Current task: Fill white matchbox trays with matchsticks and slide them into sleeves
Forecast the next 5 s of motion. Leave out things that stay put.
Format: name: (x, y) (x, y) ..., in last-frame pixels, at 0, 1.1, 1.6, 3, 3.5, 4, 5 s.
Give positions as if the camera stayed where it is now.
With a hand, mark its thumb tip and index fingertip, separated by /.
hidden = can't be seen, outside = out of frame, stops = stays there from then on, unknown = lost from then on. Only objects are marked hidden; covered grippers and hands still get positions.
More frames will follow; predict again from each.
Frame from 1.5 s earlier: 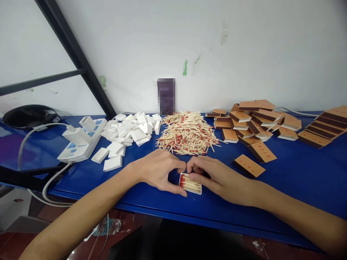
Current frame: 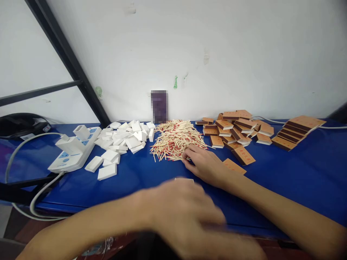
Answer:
small bunch of matchsticks: hidden (189, 167) (191, 172) (184, 166) (186, 165) (185, 165) (181, 168)
left hand: (224, 250)/(240, 249) (175, 161)/(181, 159) (176, 164)/(179, 164) (168, 162)/(169, 164) (168, 162)/(169, 164) (169, 161)/(170, 163) (171, 161)/(169, 163)
right hand: (186, 158)/(187, 162) (194, 165)/(195, 169) (193, 169)/(191, 172) (188, 164)/(187, 164) (193, 162)/(197, 168) (191, 165)/(192, 168) (187, 169)/(185, 171)

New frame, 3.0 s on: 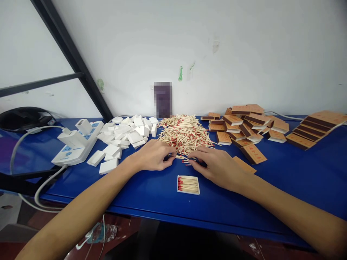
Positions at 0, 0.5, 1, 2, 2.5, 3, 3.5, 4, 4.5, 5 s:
small bunch of matchsticks: (187, 162) (189, 162) (188, 161) (183, 165) (184, 164) (184, 163) (185, 164) (187, 165) (187, 179) (189, 182)
left hand: (170, 158)/(171, 160) (170, 158)/(171, 161) (172, 157)/(172, 159) (173, 157)/(172, 159) (183, 165)/(180, 164) (180, 165)/(178, 163) (182, 166)/(177, 162) (181, 167)/(176, 164) (185, 188)/(177, 177) (184, 193)/(176, 178)
right hand: (192, 161)/(190, 161) (196, 159)/(200, 165) (195, 162)/(195, 165) (190, 166)/(188, 168) (189, 165)/(189, 165) (190, 165)/(191, 167) (191, 165)/(191, 168) (192, 166)/(192, 170) (195, 179)/(193, 182) (192, 176)/(191, 178)

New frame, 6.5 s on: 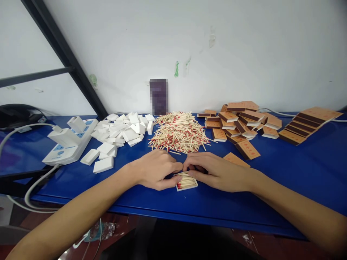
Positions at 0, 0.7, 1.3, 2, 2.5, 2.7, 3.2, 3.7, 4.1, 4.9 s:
white matchbox tray with matches: (187, 182) (184, 180) (189, 181) (187, 180) (186, 179) (183, 178) (188, 171) (191, 171) (192, 171) (197, 168)
orange matchbox sleeve: (236, 160) (236, 160) (234, 164) (207, 183) (198, 181) (193, 181) (199, 175) (202, 173) (203, 173) (213, 171)
left hand: (181, 179)/(172, 176) (182, 192)/(173, 176) (186, 189)/(179, 171) (187, 188)/(177, 171) (193, 196)/(186, 171) (196, 198)/(193, 169) (191, 184)/(194, 165) (193, 182)/(197, 168) (194, 180)/(198, 168) (192, 176)/(193, 163)
right hand: (188, 172)/(191, 178) (188, 172)/(189, 178) (233, 170)/(219, 161) (210, 191)/(198, 177) (199, 189)/(191, 178) (195, 189)/(185, 177) (201, 182)/(193, 171) (203, 181)/(197, 170) (205, 182)/(199, 170) (213, 179)/(209, 168)

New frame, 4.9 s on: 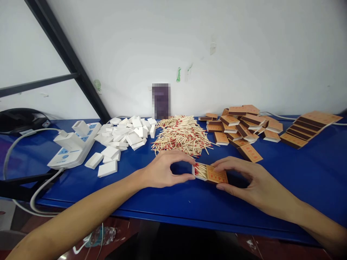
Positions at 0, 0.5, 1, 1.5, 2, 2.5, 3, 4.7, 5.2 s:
white matchbox tray with matches: (201, 171) (198, 170) (192, 183) hidden hidden hidden hidden hidden hidden
orange matchbox sleeve: (217, 175) (213, 173) (204, 183) (303, 133) (295, 133) (294, 137) stops
orange matchbox sleeve: (272, 136) (272, 136) (272, 136) (272, 136) (272, 136) (275, 141) (276, 152) (217, 169) (217, 169)
left hand: (197, 179)/(197, 167) (196, 180)/(203, 161) (197, 195)/(200, 169) (194, 178)/(194, 177) (193, 193)/(187, 190) (187, 238)/(167, 235) (142, 143)/(141, 141) (174, 164)/(159, 169) (176, 167)/(165, 174)
right hand: (217, 183)/(212, 172) (211, 181)/(206, 171) (208, 190)/(194, 182) (302, 137)/(299, 132) (290, 140)/(286, 134) (278, 152)/(272, 147) (274, 155)/(273, 149) unknown

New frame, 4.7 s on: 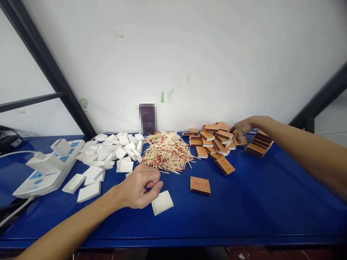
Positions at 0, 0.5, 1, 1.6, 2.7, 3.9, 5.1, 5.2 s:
small bunch of matchsticks: hidden hidden hidden (174, 173) (173, 179) (175, 185) stops
left hand: (160, 182)/(145, 189) (162, 185)/(152, 193) (156, 178)/(166, 183) (161, 177)/(165, 177) (164, 189)/(171, 185) (170, 186)/(170, 184) (164, 183)/(168, 182) (164, 184)/(168, 183)

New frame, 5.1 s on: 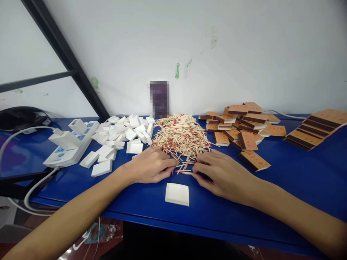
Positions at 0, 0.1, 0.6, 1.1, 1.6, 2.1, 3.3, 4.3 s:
small bunch of matchsticks: (184, 172) (184, 172) (186, 175) (188, 180) (185, 177) stops
left hand: (173, 167)/(177, 166) (173, 168)/(177, 168) (178, 175)/(175, 171) (168, 169)/(173, 171) (169, 172)/(175, 179) (177, 173)/(181, 175) (174, 172)/(176, 170) (169, 170)/(169, 174)
right hand: (195, 172)/(197, 176) (195, 172)/(197, 176) (191, 175)/(190, 175) (195, 178)/(196, 183) (193, 178)/(195, 182) (193, 181)/(196, 186) (191, 179)/(190, 182) (192, 179)/(189, 181)

